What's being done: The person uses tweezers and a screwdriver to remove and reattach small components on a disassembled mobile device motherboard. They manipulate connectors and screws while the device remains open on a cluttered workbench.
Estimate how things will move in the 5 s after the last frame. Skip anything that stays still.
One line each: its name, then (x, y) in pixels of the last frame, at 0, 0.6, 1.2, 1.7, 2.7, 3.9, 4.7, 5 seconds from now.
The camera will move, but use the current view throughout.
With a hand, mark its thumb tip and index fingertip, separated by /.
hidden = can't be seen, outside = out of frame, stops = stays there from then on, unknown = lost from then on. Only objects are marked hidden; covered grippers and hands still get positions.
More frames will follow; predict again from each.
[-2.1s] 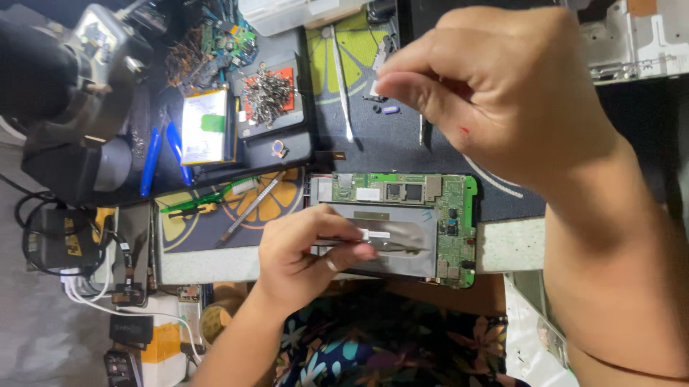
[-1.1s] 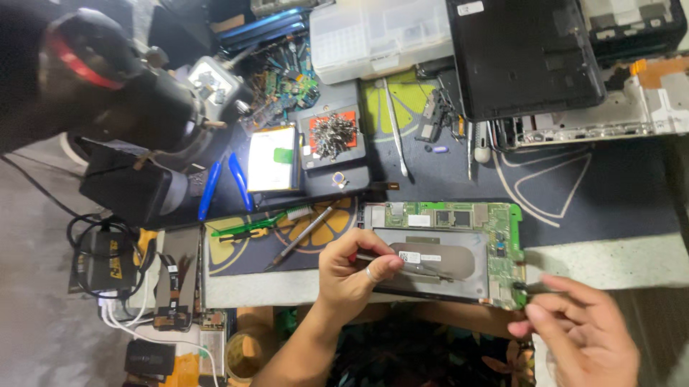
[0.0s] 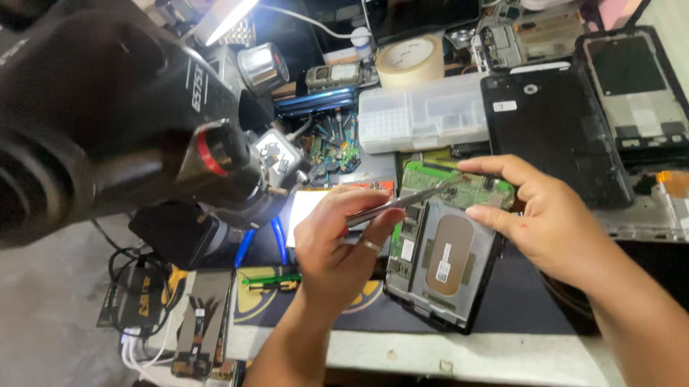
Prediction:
opened tablet with green motherboard: (448, 245) (455, 237) (458, 246) (458, 247) (478, 257) (472, 277) (472, 275) (473, 282)
silver screwdriver with red cap: (401, 202) (397, 198) (400, 210) (403, 217) (334, 319) (352, 329) stops
metal craft knife: (337, 293) (337, 293) (337, 293) (337, 293) (337, 293) (346, 285) (390, 202) (390, 199)
left hand: (392, 218)/(378, 205) (404, 229)/(404, 214) (398, 231)/(394, 224) (415, 235)/(411, 217) (344, 317)/(333, 312) (318, 282)/(321, 283) (420, 211)/(432, 201) (416, 201)/(430, 195)
right hand: (472, 217)/(465, 174) (481, 226)/(479, 188) (487, 229)/(485, 183) (483, 231)/(479, 185) (521, 208)/(501, 202) (507, 229)/(489, 212) (489, 234)/(497, 194) (481, 237)/(478, 177)

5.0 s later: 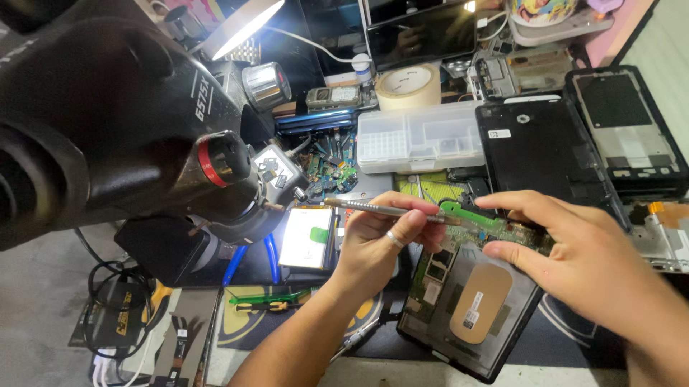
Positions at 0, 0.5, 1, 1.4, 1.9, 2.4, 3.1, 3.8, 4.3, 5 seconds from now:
opened tablet with green motherboard: (474, 292) (472, 293) (469, 285) (471, 287) (473, 287) (475, 285) (473, 285) (471, 281) (473, 276) (478, 309)
metal craft knife: (390, 212) (385, 218) (387, 218) (386, 218) (375, 212) (389, 222) (379, 210) (369, 272) (313, 313) (320, 313)
left hand: (416, 214)/(429, 209) (412, 221)/(426, 216) (420, 223)/(430, 218) (421, 224)/(431, 220) (408, 215)/(418, 211) (426, 228)/(433, 222) (406, 208)/(416, 207) (403, 268)/(395, 263) (294, 336)/(300, 318) (418, 326)/(415, 309)
right hand: (479, 250)/(476, 192) (481, 257)/(466, 198) (477, 246)/(466, 195) (478, 246)/(465, 197) (479, 244)/(458, 199) (485, 242)/(473, 208) (489, 241)/(470, 227) (492, 238)/(489, 227) (495, 236)/(494, 224) (512, 275)/(516, 252)

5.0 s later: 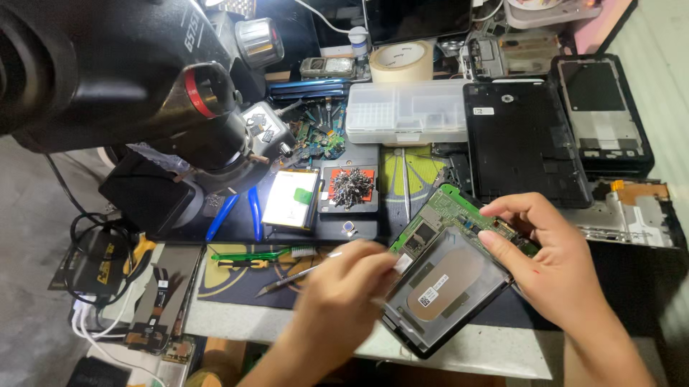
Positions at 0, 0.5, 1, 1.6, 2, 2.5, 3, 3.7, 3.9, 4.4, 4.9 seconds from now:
opened tablet with green motherboard: (450, 269) (455, 265) (461, 264) (449, 264) (446, 262) (442, 260) (459, 253) (499, 251) (477, 248) (460, 255) (455, 250)
silver screwdriver with red cap: (334, 294) (334, 294) (334, 294) (334, 294) (334, 294) (334, 294) (334, 294) (332, 279) (343, 275) (346, 281) (327, 265)
left hand: (392, 277)/(390, 260) (467, 242)/(476, 216) (470, 223)/(470, 215) (373, 281)/(380, 266) (377, 311)/(374, 290) (371, 307)/(371, 295) (342, 313)/(346, 298) (318, 295)/(322, 280) (326, 294)/(329, 275) (341, 286)/(336, 276) (324, 278)/(310, 271)
right hand: (484, 237)/(489, 216) (493, 235)/(512, 207) (495, 232)/(510, 208) (497, 229)/(511, 206) (484, 254)/(500, 198) (485, 248)/(499, 199) (505, 245)/(518, 208) (540, 244)/(536, 225) (524, 240)/(533, 216) (503, 237)/(533, 186) (496, 236)/(514, 187)

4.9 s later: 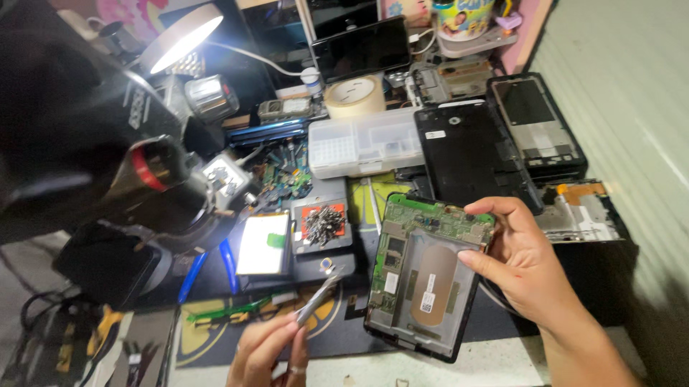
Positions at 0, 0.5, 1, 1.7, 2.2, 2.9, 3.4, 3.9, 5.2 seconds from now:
opened tablet with green motherboard: (427, 276) (431, 277) (436, 274) (438, 278) (437, 280) (439, 281) stops
silver screwdriver with red cap: (307, 310) (403, 266) (439, 251) (454, 259) (455, 271) hidden hidden hidden (491, 263)
left hand: (306, 323)/(289, 319) (410, 271)/(369, 256) (436, 272)/(433, 260) (438, 279)/(454, 266) (449, 282)/(466, 271) (461, 306)/(466, 299) (483, 299)/(465, 303) (469, 280)/(453, 283) (472, 302)/(489, 265)

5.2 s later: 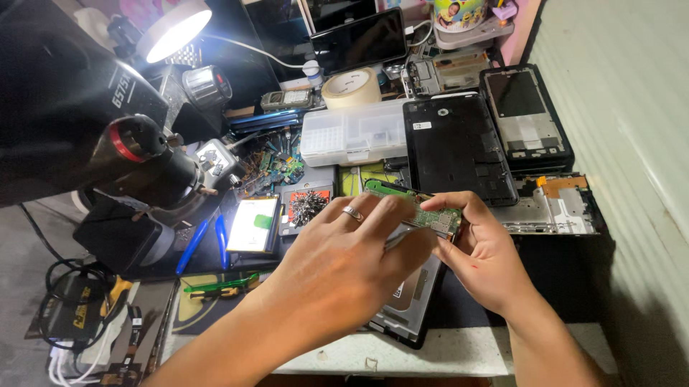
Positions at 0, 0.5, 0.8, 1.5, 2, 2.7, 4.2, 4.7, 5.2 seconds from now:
silver screwdriver with red cap: (401, 235) hidden hidden hidden hidden hidden (372, 219) hidden hidden
left hand: (402, 277)/(417, 243) (407, 267)/(422, 238) (401, 259)/(413, 230) (411, 267)/(406, 236) (394, 261)/(426, 215) (392, 256)/(410, 219) (372, 218)/(372, 199) (406, 278)/(424, 227) (416, 267)/(424, 244)
right hand: (432, 242)/(430, 207) (429, 246)/(429, 207) (424, 244)/(425, 206) (426, 239)/(427, 206) (427, 241)/(427, 207) (423, 239)/(425, 209) (428, 239)/(433, 185) (426, 235)/(421, 184) (429, 230)/(423, 186)

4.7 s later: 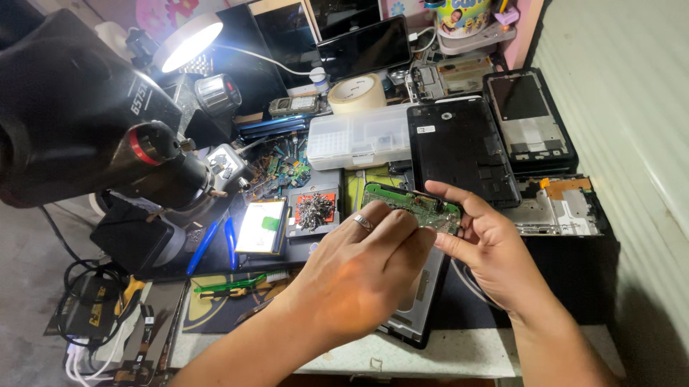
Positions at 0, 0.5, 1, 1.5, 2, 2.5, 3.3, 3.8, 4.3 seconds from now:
left hand: (412, 280)/(430, 230) (422, 269)/(430, 247) (418, 274)/(435, 245) (437, 257)/(427, 255) (449, 242)/(463, 227) (448, 242)/(458, 222) (434, 248)/(462, 226) (429, 248)/(450, 224) (399, 228)/(405, 214)
right hand: (433, 238)/(428, 188) (436, 234)/(430, 190) (436, 236)/(430, 191) (433, 231)/(429, 191) (440, 233)/(433, 192) (433, 241)/(432, 192) (435, 234)/(430, 189) (434, 235)/(433, 190) (436, 228)/(437, 202)

